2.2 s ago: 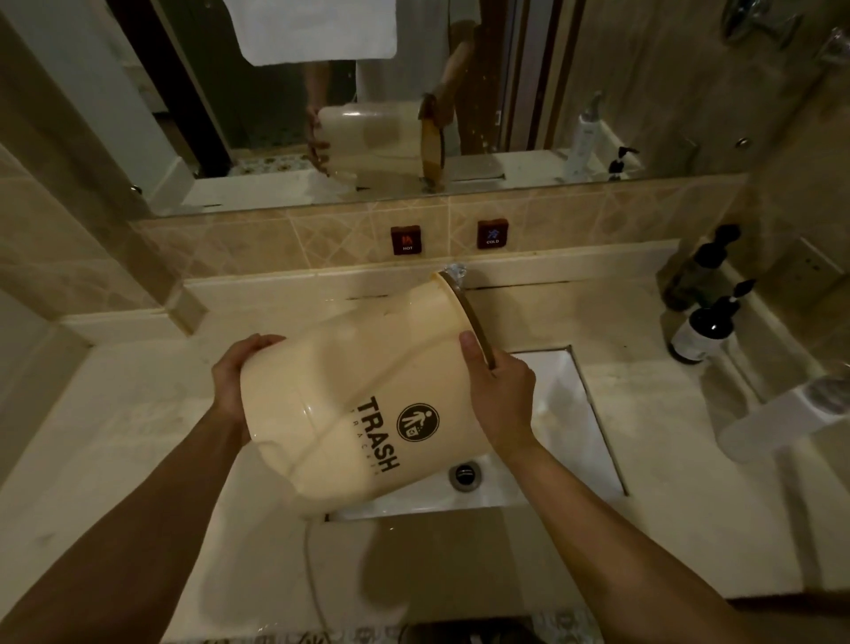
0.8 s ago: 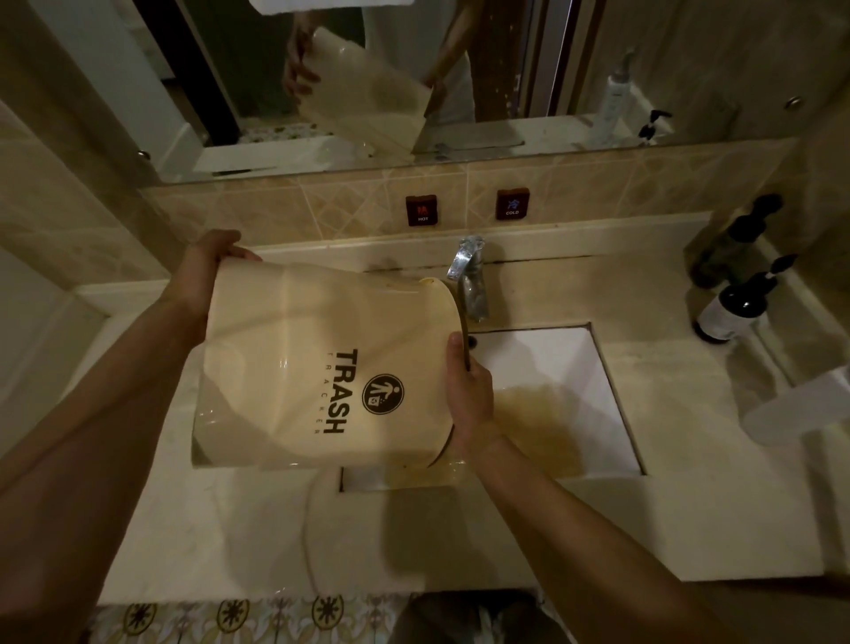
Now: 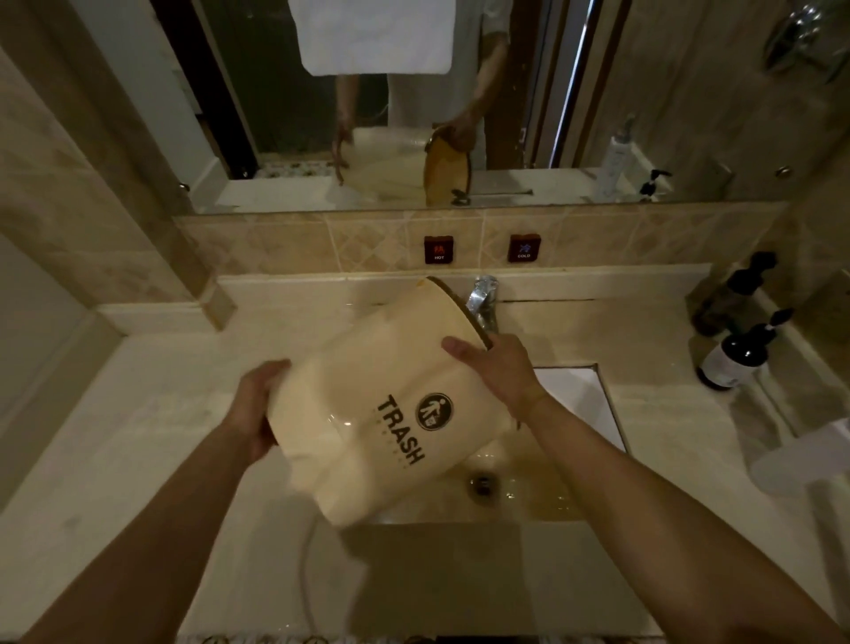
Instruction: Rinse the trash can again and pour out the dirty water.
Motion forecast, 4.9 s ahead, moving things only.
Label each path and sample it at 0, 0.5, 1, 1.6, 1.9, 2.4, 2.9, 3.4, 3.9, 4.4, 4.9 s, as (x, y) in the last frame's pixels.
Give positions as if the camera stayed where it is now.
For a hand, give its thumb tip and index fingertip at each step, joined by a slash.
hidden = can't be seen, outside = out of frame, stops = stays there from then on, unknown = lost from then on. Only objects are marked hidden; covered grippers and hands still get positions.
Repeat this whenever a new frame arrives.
beige plastic trash can: (392, 401) (465, 411) (510, 405) (513, 405) (504, 406) stops
chrome faucet lever: (481, 293) (481, 293) (481, 293) (484, 288) (488, 281) stops
left hand: (295, 367)/(311, 379) (382, 425)/(385, 437) (411, 357)/(423, 368) (476, 277)/(471, 302) (490, 285)/(484, 313) (484, 286)/(482, 304) stops
right hand: (442, 341)/(449, 342) (460, 342)/(481, 342) (479, 390)/(502, 380) (468, 395)/(492, 390) (457, 388)/(475, 378) (461, 395)/(484, 382) (459, 392)/(482, 383) (458, 389)/(481, 382) (457, 391)/(481, 383) (462, 401)/(489, 387) (457, 388)/(480, 382)

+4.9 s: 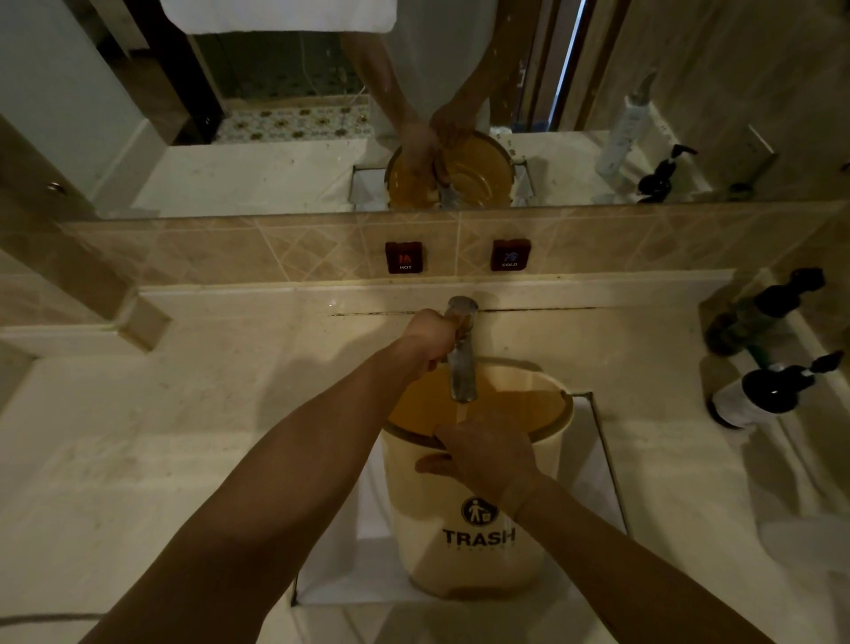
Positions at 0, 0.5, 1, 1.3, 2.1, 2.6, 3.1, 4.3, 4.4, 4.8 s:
beige plastic trash can: (474, 479) (476, 479) (474, 479) (474, 479) (474, 478) (475, 479) (476, 479) (404, 496) (388, 487) (322, 508)
chrome faucet lever: (461, 312) (461, 312) (461, 312) (461, 313) (461, 312) (461, 312) (460, 312) (448, 336) stops
left hand: (460, 312)/(455, 338) (460, 310)/(453, 336) (458, 312)/(453, 338) (459, 312)/(453, 337) (459, 310)/(453, 338) (461, 310)/(453, 338) (460, 310)/(453, 338) (280, 442)/(284, 457) (272, 474)/(281, 488) (227, 487)/(253, 484)
right hand: (415, 463)/(445, 447) (414, 461)/(445, 446) (413, 465)/(445, 449) (414, 467)/(447, 451) (414, 463)/(447, 449) (415, 463)/(447, 448) (414, 462)/(445, 447) (395, 423)/(425, 429) (384, 418)/(396, 409) (332, 424)/(382, 446)

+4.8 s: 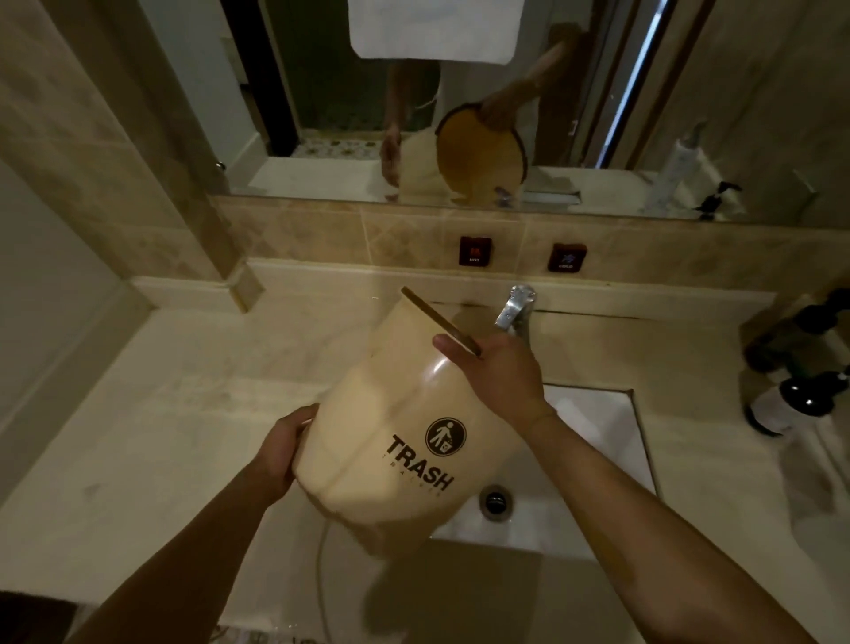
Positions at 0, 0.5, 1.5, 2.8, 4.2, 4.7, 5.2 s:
beige plastic trash can: (405, 425) (385, 431) (485, 451) (458, 442) (466, 437) (473, 435) (463, 420)
left hand: (321, 408)/(336, 415) (302, 394)/(336, 408) (383, 427)/(417, 437) (365, 433)/(401, 446) (378, 438)/(414, 446) (385, 427)/(421, 436) (369, 415)/(407, 425)
right hand: (439, 335)/(467, 368) (363, 337)/(414, 364) (427, 349)/(481, 350) (389, 348)/(442, 354) (383, 361)/(443, 366) (395, 346)/(455, 353) (388, 332)/(447, 340)

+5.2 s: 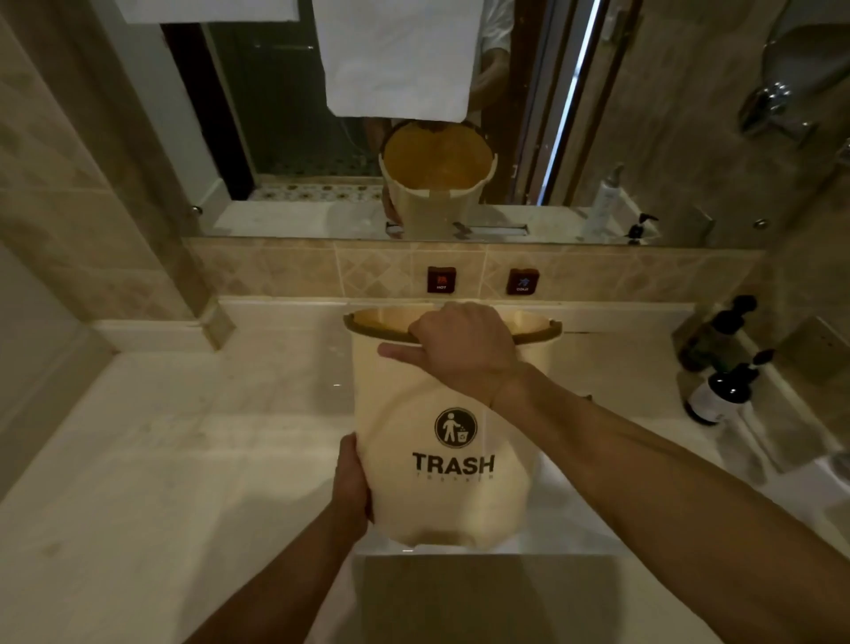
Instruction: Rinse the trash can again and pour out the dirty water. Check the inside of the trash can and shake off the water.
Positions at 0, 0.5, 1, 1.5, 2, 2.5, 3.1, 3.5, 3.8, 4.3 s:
beige plastic trash can: (448, 428) (447, 431) (462, 436) (425, 420) (388, 424) (391, 428) (376, 425) (367, 387) (369, 383) (387, 403)
left hand: (356, 436)/(393, 444) (358, 430)/(396, 448) (361, 432)/(396, 454) (330, 390)/(346, 413) (313, 348)/(320, 371) (312, 357)/(319, 375) (277, 335)/(286, 336) (262, 301)/(275, 312) (277, 295)/(285, 304) (285, 313)/(306, 321)
right hand: (379, 347)/(431, 352) (386, 350)/(434, 355) (404, 353)/(447, 355) (422, 345)/(456, 373) (465, 365)/(467, 401) (478, 375)/(472, 411) (481, 372)/(464, 394) (489, 356)/(477, 371) (496, 358)/(480, 376) (467, 326)/(478, 375)

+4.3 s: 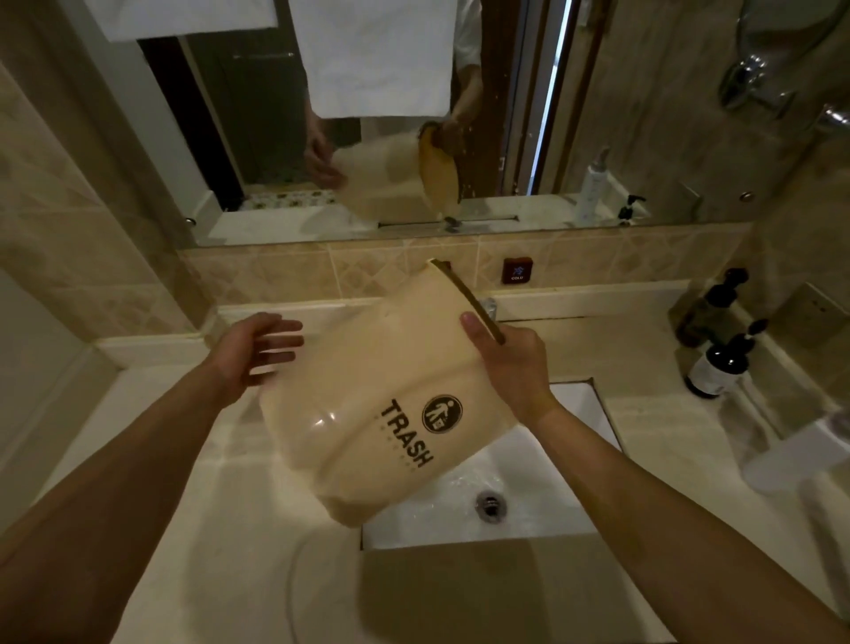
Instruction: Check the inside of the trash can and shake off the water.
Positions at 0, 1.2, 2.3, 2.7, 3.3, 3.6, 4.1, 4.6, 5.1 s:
beige plastic trash can: (392, 394) (516, 390) (515, 292) (526, 274) (529, 270) (518, 272) (535, 356) (491, 314) (473, 315)
left hand: (286, 314)/(307, 321) (471, 377)/(440, 341) (399, 336)/(348, 233) (395, 310)/(339, 208) (392, 310)/(333, 223) (397, 328)/(359, 245) (386, 304)/(396, 244) (385, 246)/(362, 148) (333, 247)/(324, 177)
right hand: (465, 313)/(479, 361) (613, 316)/(591, 322) (628, 324)/(637, 250) (631, 322)/(653, 245) (650, 299)/(681, 209) (644, 257)/(664, 174) (669, 290)/(662, 280) (584, 359)/(578, 327) (594, 315)/(583, 303)

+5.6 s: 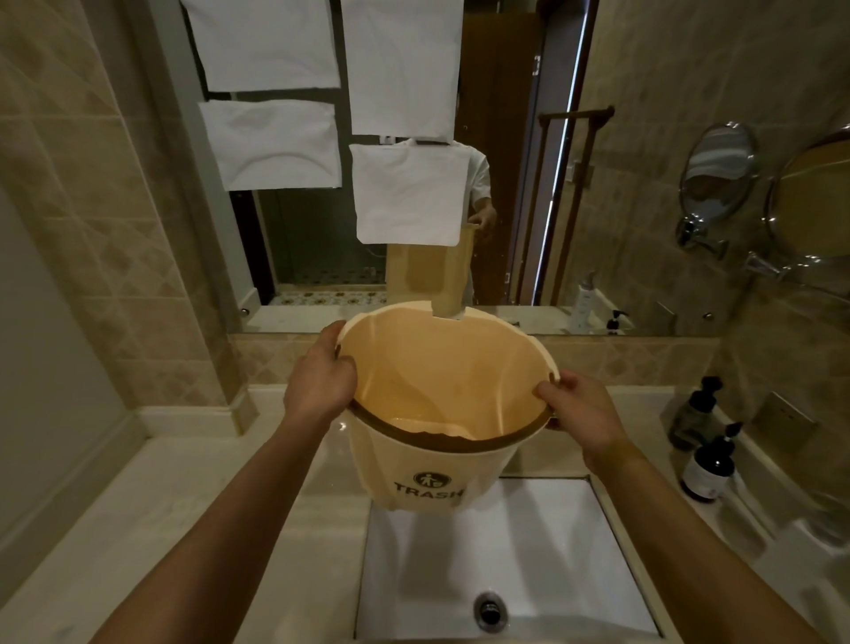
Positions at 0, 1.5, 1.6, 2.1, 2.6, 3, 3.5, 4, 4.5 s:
beige plastic trash can: (442, 402) (332, 344) (324, 342) (240, 322) (262, 353) (289, 404) (295, 464) stops
left hand: (342, 356)/(339, 316) (259, 395)/(303, 399) (243, 389)/(290, 393) (202, 391)/(237, 391) (194, 373)/(230, 388) (195, 403)/(239, 430) (216, 450)/(258, 462) (219, 455)/(249, 468) (195, 438)/(218, 437)
right hand: (531, 391)/(529, 371) (428, 331)/(413, 339) (418, 338)/(396, 343) (327, 374)/(306, 366) (325, 363)/(322, 378) (353, 398)/(347, 419) (362, 451)/(352, 474) (367, 457)/(357, 470) (361, 440)/(364, 435)

